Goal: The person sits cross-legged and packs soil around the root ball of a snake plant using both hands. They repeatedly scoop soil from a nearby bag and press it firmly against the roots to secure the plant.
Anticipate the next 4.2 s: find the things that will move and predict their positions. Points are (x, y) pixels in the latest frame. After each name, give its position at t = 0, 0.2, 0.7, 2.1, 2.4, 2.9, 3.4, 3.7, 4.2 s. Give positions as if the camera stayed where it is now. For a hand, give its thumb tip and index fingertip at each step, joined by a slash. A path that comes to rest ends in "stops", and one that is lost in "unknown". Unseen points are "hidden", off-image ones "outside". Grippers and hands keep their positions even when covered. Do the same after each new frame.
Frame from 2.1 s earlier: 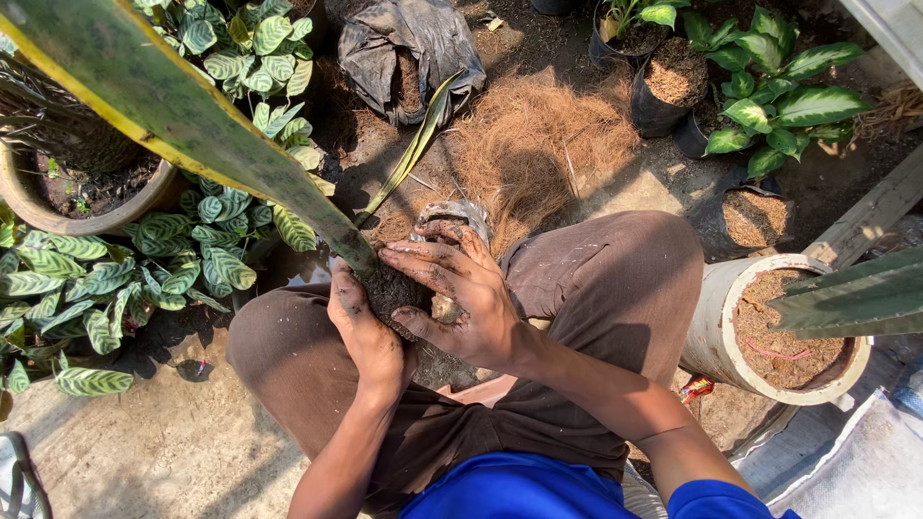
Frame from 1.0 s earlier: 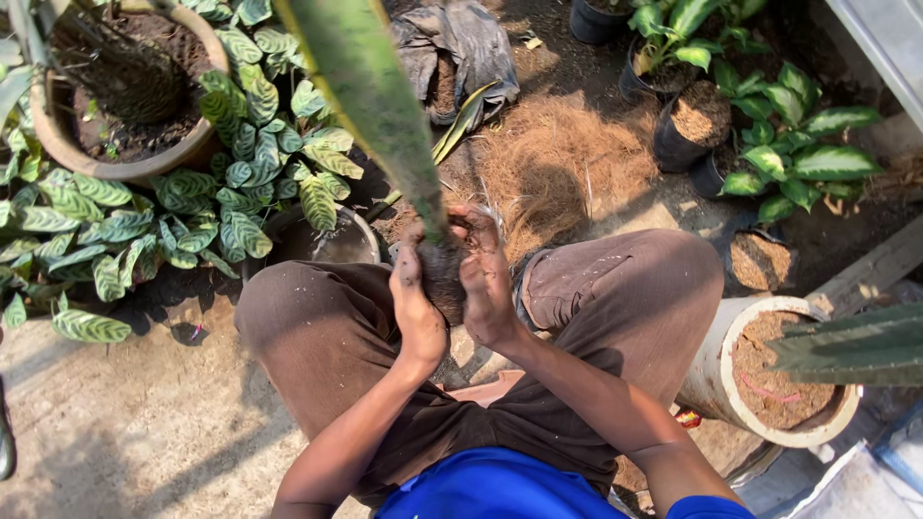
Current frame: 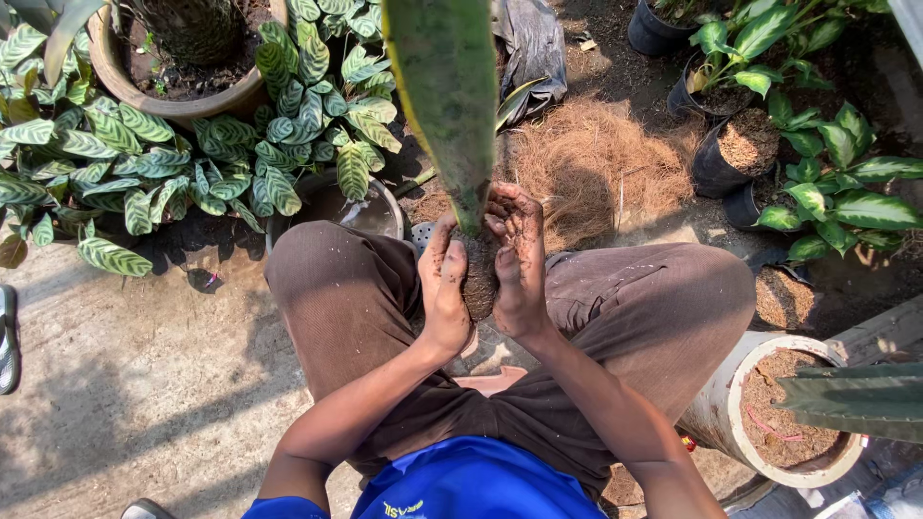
snake plant with soil root ball: (453, 115) (432, 113) (453, 118) (461, 116) (426, 105) (430, 91) (498, 58) (499, 73) (468, 78)
left hand: (459, 247)/(481, 223) (448, 238)/(471, 222) (453, 238)/(480, 216) (461, 239)/(493, 213) (441, 235)/(471, 208) (439, 216)/(478, 193) (481, 163)/(501, 163) (482, 184)/(501, 183) (468, 193)/(488, 185)
right hand: (506, 256)/(501, 191) (497, 252)/(489, 206) (505, 249)/(496, 214) (543, 245)/(541, 205) (548, 242)/(521, 200) (506, 158)/(488, 162) (468, 232)/(479, 221) (479, 232)/(490, 208) (468, 249)/(480, 232)

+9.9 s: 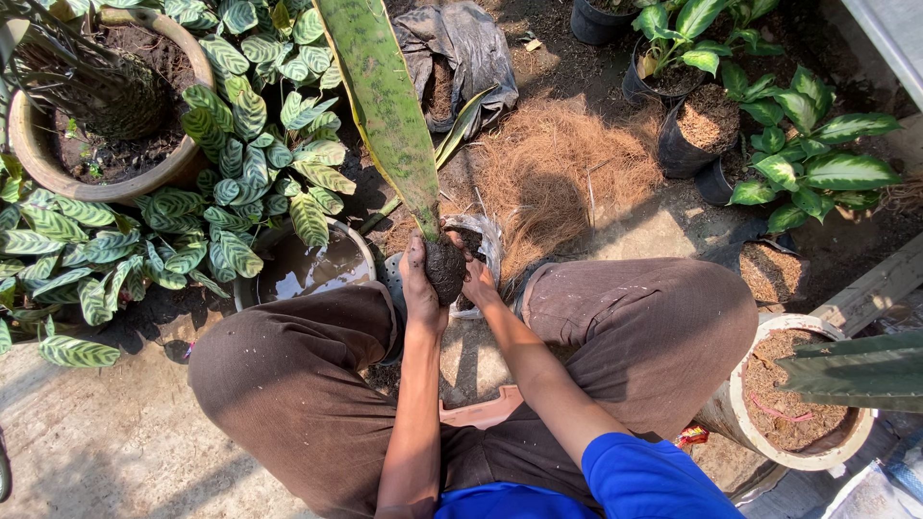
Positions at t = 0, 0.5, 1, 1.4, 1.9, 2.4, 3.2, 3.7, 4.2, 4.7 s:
right hand: (449, 268)/(451, 259) (455, 267)/(470, 240) (456, 267)/(463, 258) (459, 263)/(452, 266) (454, 275)/(458, 255) (447, 277)/(461, 265) (444, 277)/(459, 258) (462, 268)/(465, 257) (463, 258)/(461, 251) (474, 248)/(458, 244)

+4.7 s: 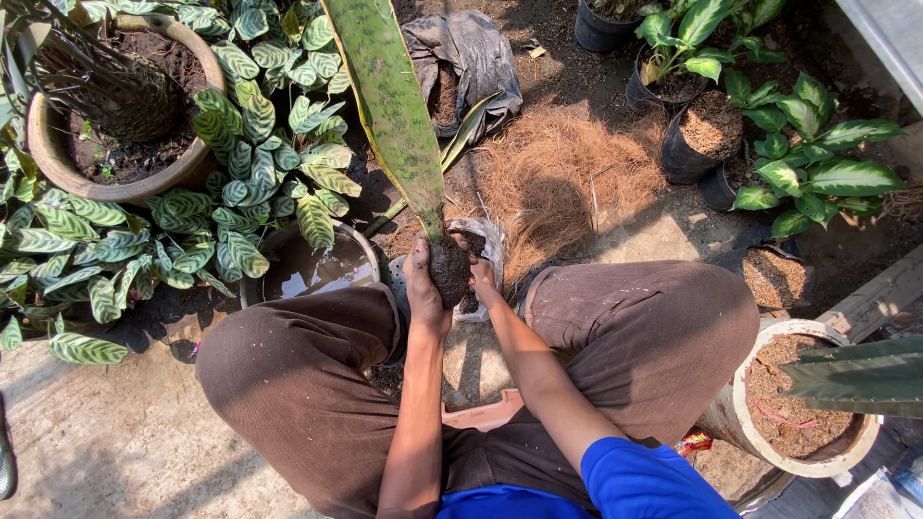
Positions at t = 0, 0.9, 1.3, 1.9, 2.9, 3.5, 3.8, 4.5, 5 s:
snake plant with soil root ball: (398, 123) (400, 126) (428, 136) (432, 151) (399, 132) (374, 145) (410, 146) (423, 147) (406, 143)
left hand: (420, 243)/(446, 232) (424, 245)/(447, 233) (440, 253)/(463, 236) (445, 267)/(473, 252) (431, 256)/(454, 231) (408, 262)/(436, 249) (426, 267)/(458, 261) (441, 274)/(467, 260) (428, 263)/(455, 253)

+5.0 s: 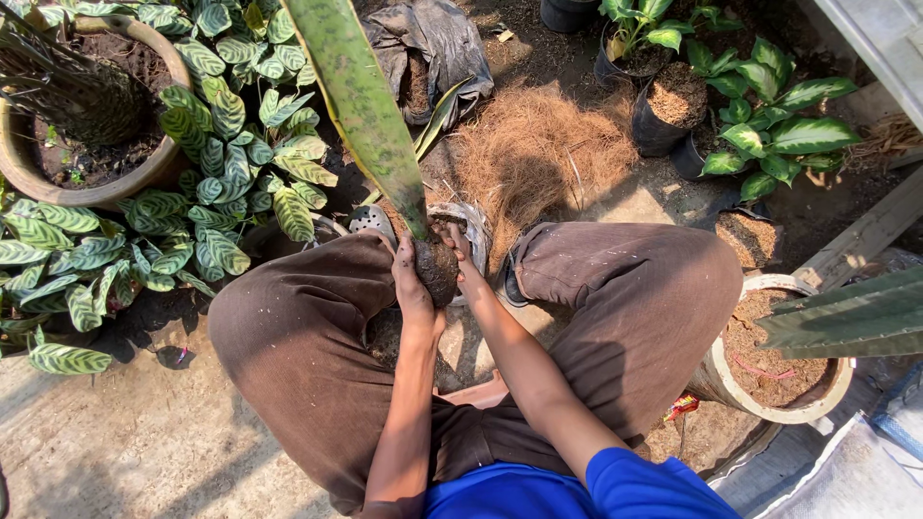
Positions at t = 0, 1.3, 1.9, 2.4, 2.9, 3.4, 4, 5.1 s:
snake plant with soil root ball: (371, 123) (341, 127) (336, 125) (341, 128) (353, 122) (396, 118) (418, 130) (367, 121)
left hand: (404, 241)/(430, 230) (386, 255)/(397, 222) (389, 254)/(401, 224) (400, 255)/(405, 225) (402, 257)/(413, 232) (417, 243)/(427, 227) (427, 240)/(430, 225) (399, 250)/(414, 225)
right hand: (443, 226)/(430, 239) (427, 289)/(429, 254) (421, 283)/(426, 252) (422, 272)/(429, 240) (417, 223)/(416, 227) (424, 226)/(429, 247) (447, 220)/(436, 238) (439, 254)/(435, 239)

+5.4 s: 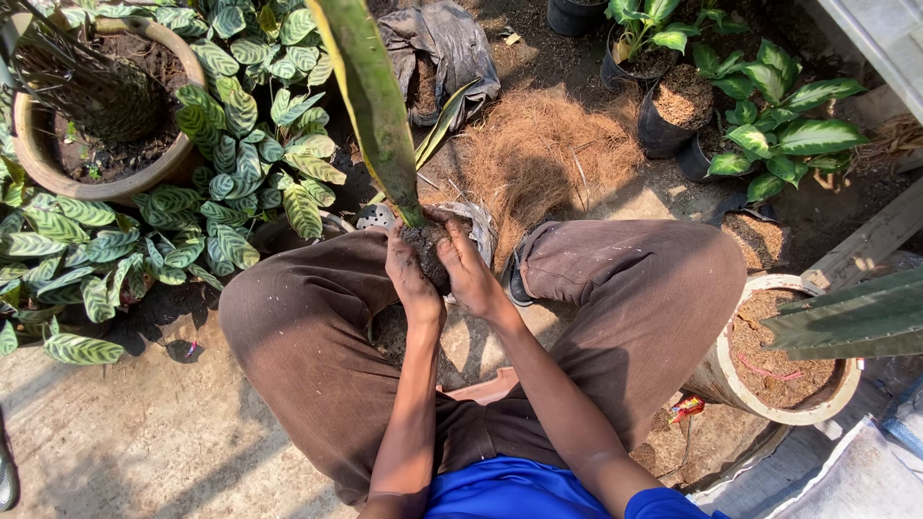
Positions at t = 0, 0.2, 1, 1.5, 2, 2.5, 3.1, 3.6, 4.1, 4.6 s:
snake plant with soil root ball: (376, 112) (397, 109) (393, 117) (390, 114) (343, 85) (310, 59) (321, 72) (327, 67) (330, 82) (330, 82)
left hand: (398, 248)/(419, 214) (388, 246)/(418, 213) (402, 265)/(426, 222) (407, 268)/(427, 225) (337, 222)/(392, 189) (334, 181)/(361, 160) (347, 186)/(366, 167) (333, 196)/(373, 173) (365, 192)/(376, 182) (352, 196)/(369, 176)
right hand: (443, 240)/(428, 221) (447, 250)/(439, 216) (449, 288)/(450, 219) (443, 291)/(453, 221) (400, 271)/(407, 178) (362, 215)/(381, 150) (366, 222)/(379, 164) (377, 225)/(387, 165) (385, 214)/(371, 197) (392, 201)/(387, 172)

